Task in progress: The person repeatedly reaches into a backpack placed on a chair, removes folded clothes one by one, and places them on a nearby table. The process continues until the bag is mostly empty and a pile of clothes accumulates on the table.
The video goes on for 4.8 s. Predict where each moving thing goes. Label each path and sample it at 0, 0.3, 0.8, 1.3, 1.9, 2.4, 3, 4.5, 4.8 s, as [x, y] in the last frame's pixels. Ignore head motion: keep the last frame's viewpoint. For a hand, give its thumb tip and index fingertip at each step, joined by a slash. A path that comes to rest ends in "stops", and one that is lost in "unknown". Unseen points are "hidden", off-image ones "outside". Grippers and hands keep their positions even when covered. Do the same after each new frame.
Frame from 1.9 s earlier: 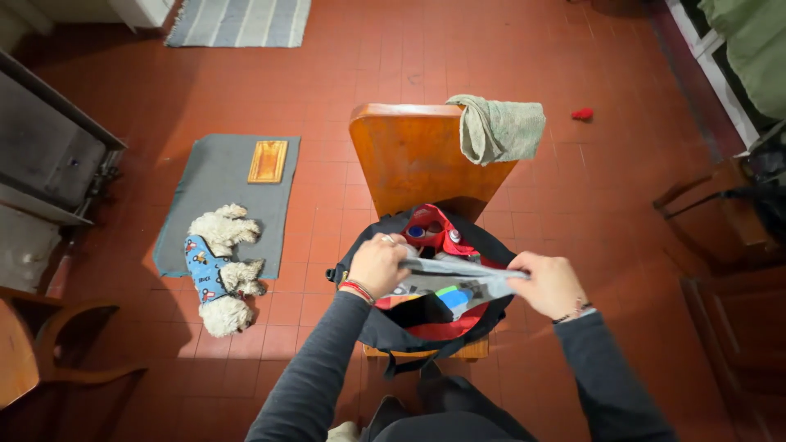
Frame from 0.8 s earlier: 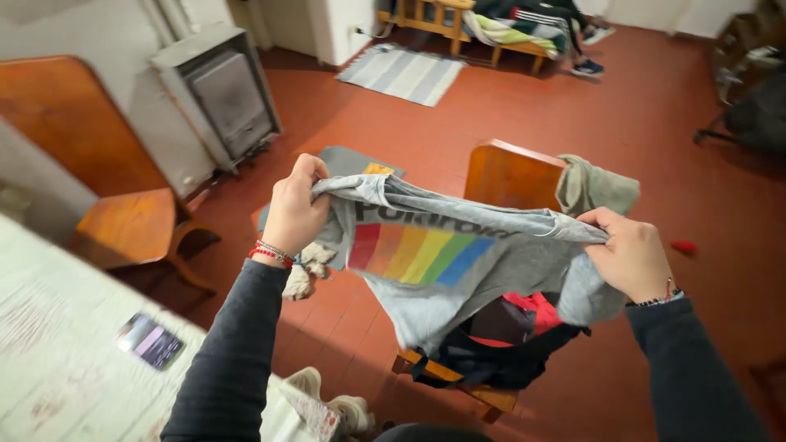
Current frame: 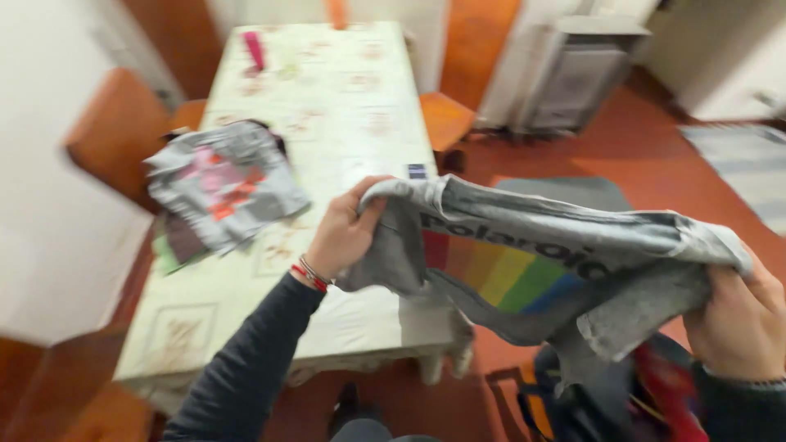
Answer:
light gray Polaroid rainbow t-shirt: [528, 270] [368, 238] [189, 150] [229, 187] [209, 180] stops
black t-shirt with pink collar: [598, 383] [598, 383] [598, 383] [598, 383] [598, 383] [598, 383] [598, 383] [598, 383] [580, 370]
left hand: [385, 197]/[397, 183] [222, 214]/[250, 221] [68, 106]/[98, 123] [213, 215]/[208, 189] [212, 230]/[205, 206] [285, 291]/[283, 262] [408, 323]/[418, 291] [597, 379]/[572, 359] [597, 373]/[584, 365]
right hand: [709, 243]/[686, 232] [484, 185]/[465, 181] [256, 62]/[245, 53] [296, 222]/[298, 215] [387, 337]/[391, 338] [431, 411]/[432, 412] outside [614, 402]/[624, 392] [603, 400]/[612, 388]

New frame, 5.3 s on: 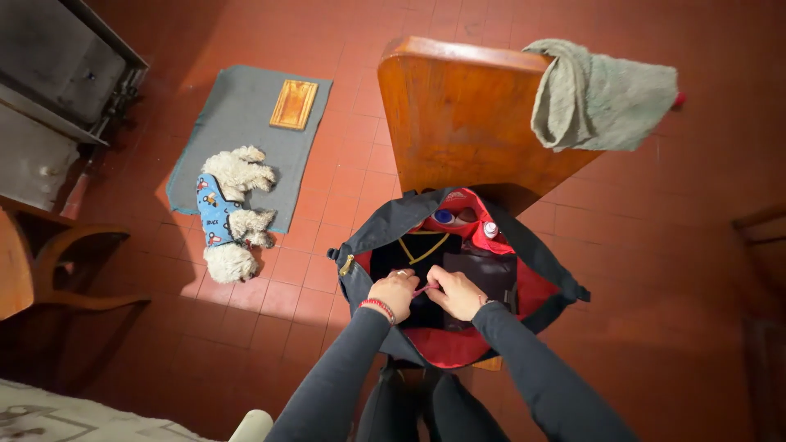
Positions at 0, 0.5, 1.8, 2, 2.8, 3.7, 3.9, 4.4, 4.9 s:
black t-shirt with pink collar: [421, 301] [480, 279] outside outside outside outside stops
left hand: [404, 303]/[414, 285] [409, 256]/[415, 244] outside unknown
right hand: [428, 293]/[434, 285] [533, 236]/[547, 230] [317, 342]/[298, 329] [242, 417]/[187, 403] unknown

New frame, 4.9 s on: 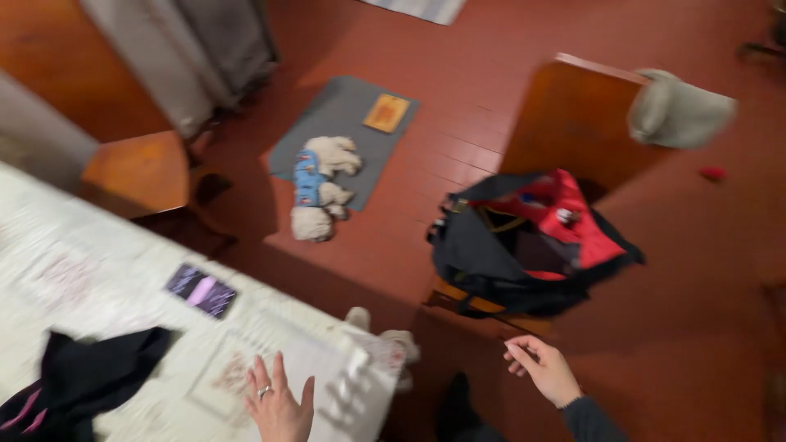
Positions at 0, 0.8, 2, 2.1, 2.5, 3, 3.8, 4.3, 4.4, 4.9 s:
purplish gray t-shirt: [540, 253] [540, 253] [510, 235] [514, 234] [550, 199] [578, 185] [596, 173] [638, 178] [623, 195] [498, 376]
left hand: [311, 383]/[275, 357] [521, 255]/[511, 239] [487, 231]/[476, 224] [489, 232]/[480, 218] [538, 217]/[553, 212] [537, 179]/[537, 171] [504, 145]/[508, 134] [497, 164]/[495, 149] [481, 188]/[478, 176] outside
right hand: [515, 348]/[508, 347] [623, 312]/[613, 311] [539, 254]/[549, 253] [542, 251]/[551, 251] [547, 214]/[550, 210] [625, 191]/[630, 194] [693, 201]/[694, 188] outside outside [596, 309]/[575, 278]

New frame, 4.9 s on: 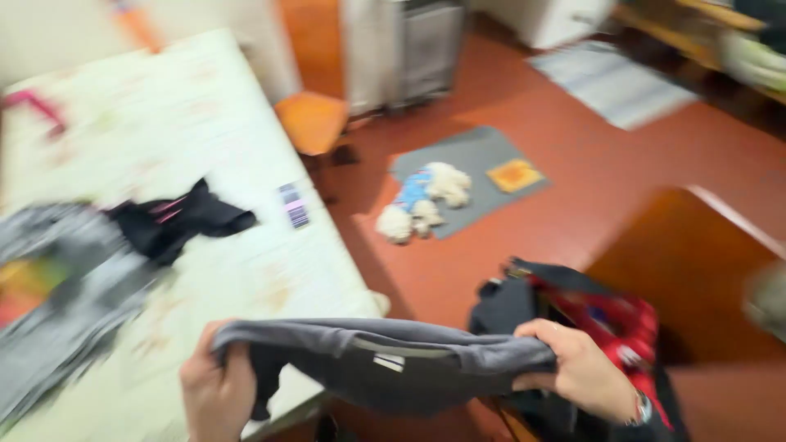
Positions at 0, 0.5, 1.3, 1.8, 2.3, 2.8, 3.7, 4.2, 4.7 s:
purplish gray t-shirt: [391, 365] [194, 333] [180, 228] [184, 222] stops
left hand: [234, 329]/[240, 328] outside/[21, 314] [146, 255]/[138, 235] [160, 276]/[145, 256] [224, 348]/[212, 321] [294, 325]/[286, 292] [484, 315]/[484, 301] [522, 303]/[521, 295] [506, 290]/[507, 291]
right hand: [517, 384]/[516, 346] [288, 229]/[278, 227] [241, 261]/[247, 256] [330, 334]/[333, 336] [382, 368]/[385, 367] [477, 428]/[474, 423] [567, 417]/[565, 414] [556, 323]/[561, 320] [541, 318]/[546, 313]

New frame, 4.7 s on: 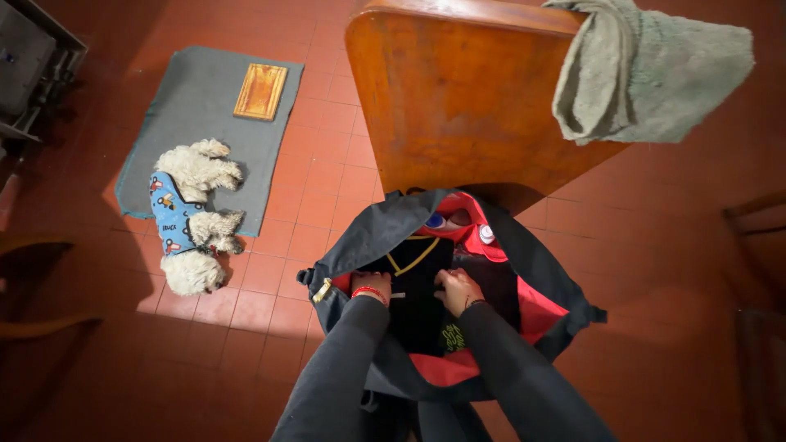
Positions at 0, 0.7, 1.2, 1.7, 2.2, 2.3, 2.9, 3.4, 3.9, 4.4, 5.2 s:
black t-shirt with planet print: [411, 307] [471, 327] outside hidden hidden hidden hidden hidden outside outside outside
left hand: [384, 286]/[385, 280] [387, 318]/[381, 296] [370, 417]/[315, 402] outside unknown
right hand: [439, 294]/[439, 281] [541, 298]/[553, 285] [720, 309]/[731, 269] outside unknown

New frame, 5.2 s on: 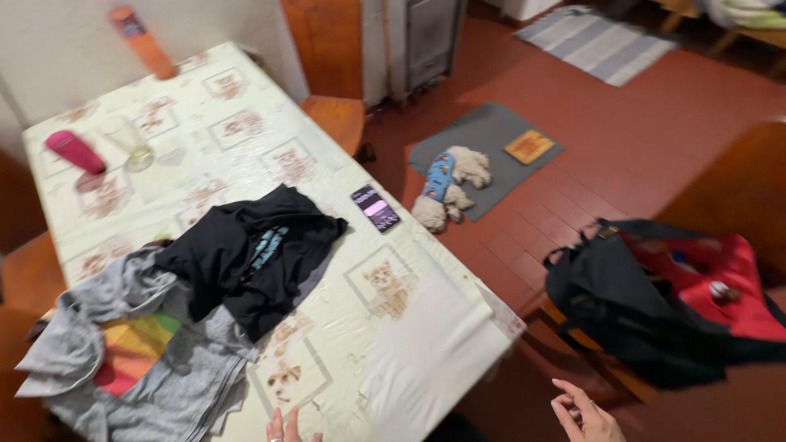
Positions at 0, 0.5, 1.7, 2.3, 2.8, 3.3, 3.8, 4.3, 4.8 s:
charcoal t-shirt with green logo: [641, 322] [641, 322] [641, 322] [641, 322] [619, 317] [639, 307] [703, 281] [743, 268] [768, 245]
left hand: [326, 427]/[295, 403] [356, 398]/[340, 358] [613, 359]/[608, 331] [629, 316]/[637, 306] [654, 312]/[644, 308] [662, 292]/[652, 290] [664, 281]/[667, 283] [711, 257]/[723, 246] [717, 191]/[728, 178]
right hand: [556, 404]/[560, 381] outside outside [700, 311]/[701, 304] [633, 334]/[641, 337] [645, 315]/[655, 322] [675, 293]/[678, 281] [783, 283]/outside outside

